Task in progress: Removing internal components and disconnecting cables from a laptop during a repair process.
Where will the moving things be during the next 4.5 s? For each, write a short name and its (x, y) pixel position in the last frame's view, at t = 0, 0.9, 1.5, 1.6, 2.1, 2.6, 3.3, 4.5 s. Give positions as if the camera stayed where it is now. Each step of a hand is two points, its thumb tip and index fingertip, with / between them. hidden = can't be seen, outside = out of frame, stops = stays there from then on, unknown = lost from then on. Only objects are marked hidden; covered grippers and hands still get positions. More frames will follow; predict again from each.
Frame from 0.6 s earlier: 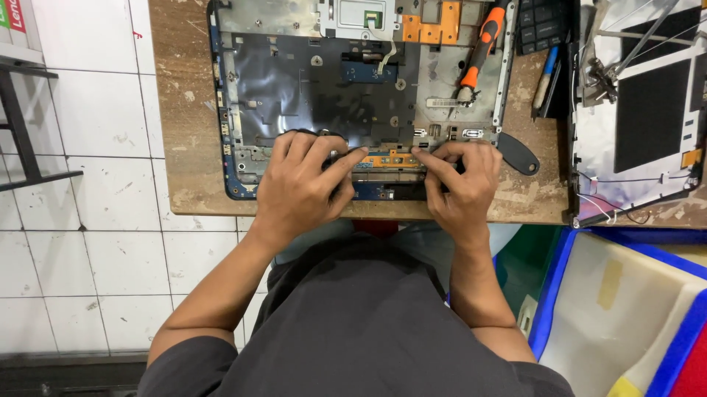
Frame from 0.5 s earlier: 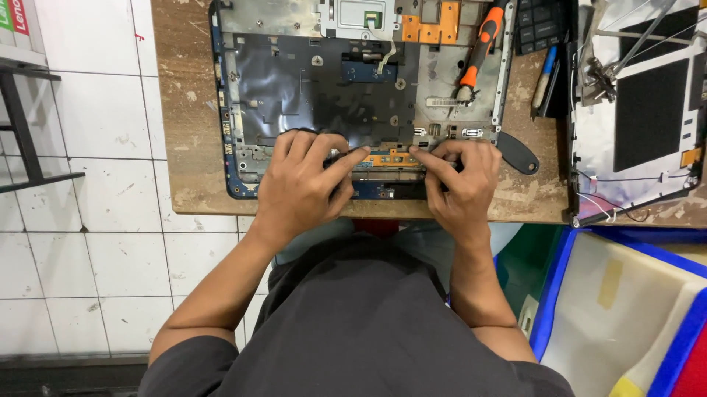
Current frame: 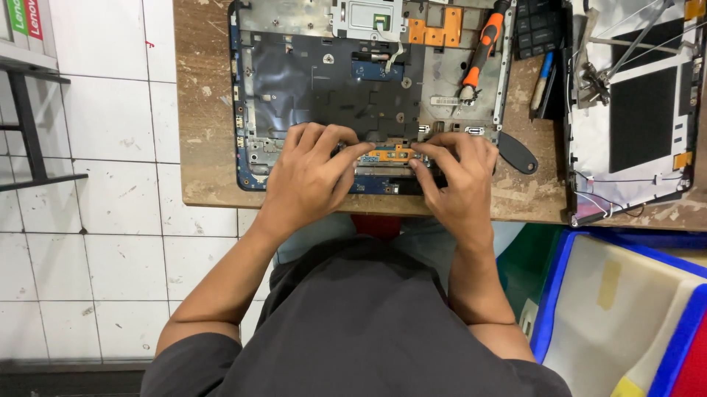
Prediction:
narrow orange circuit board: (389, 156) (389, 155) (393, 149) (394, 151) (398, 160) (397, 162) (414, 177) (390, 154)
left hand: (351, 158)/(366, 148) (355, 158)/(357, 146) (361, 162)/(362, 148) (362, 163)/(362, 149) (367, 164)/(366, 150) (356, 159)/(360, 170) (381, 173)/(380, 172) (360, 154)/(367, 149)
right hand: (414, 156)/(412, 146) (423, 155)/(423, 146) (448, 142)/(443, 143) (449, 143)/(445, 144) (442, 165)/(454, 149) (440, 164)/(438, 159) (461, 159)/(503, 132) (422, 150)/(416, 141)

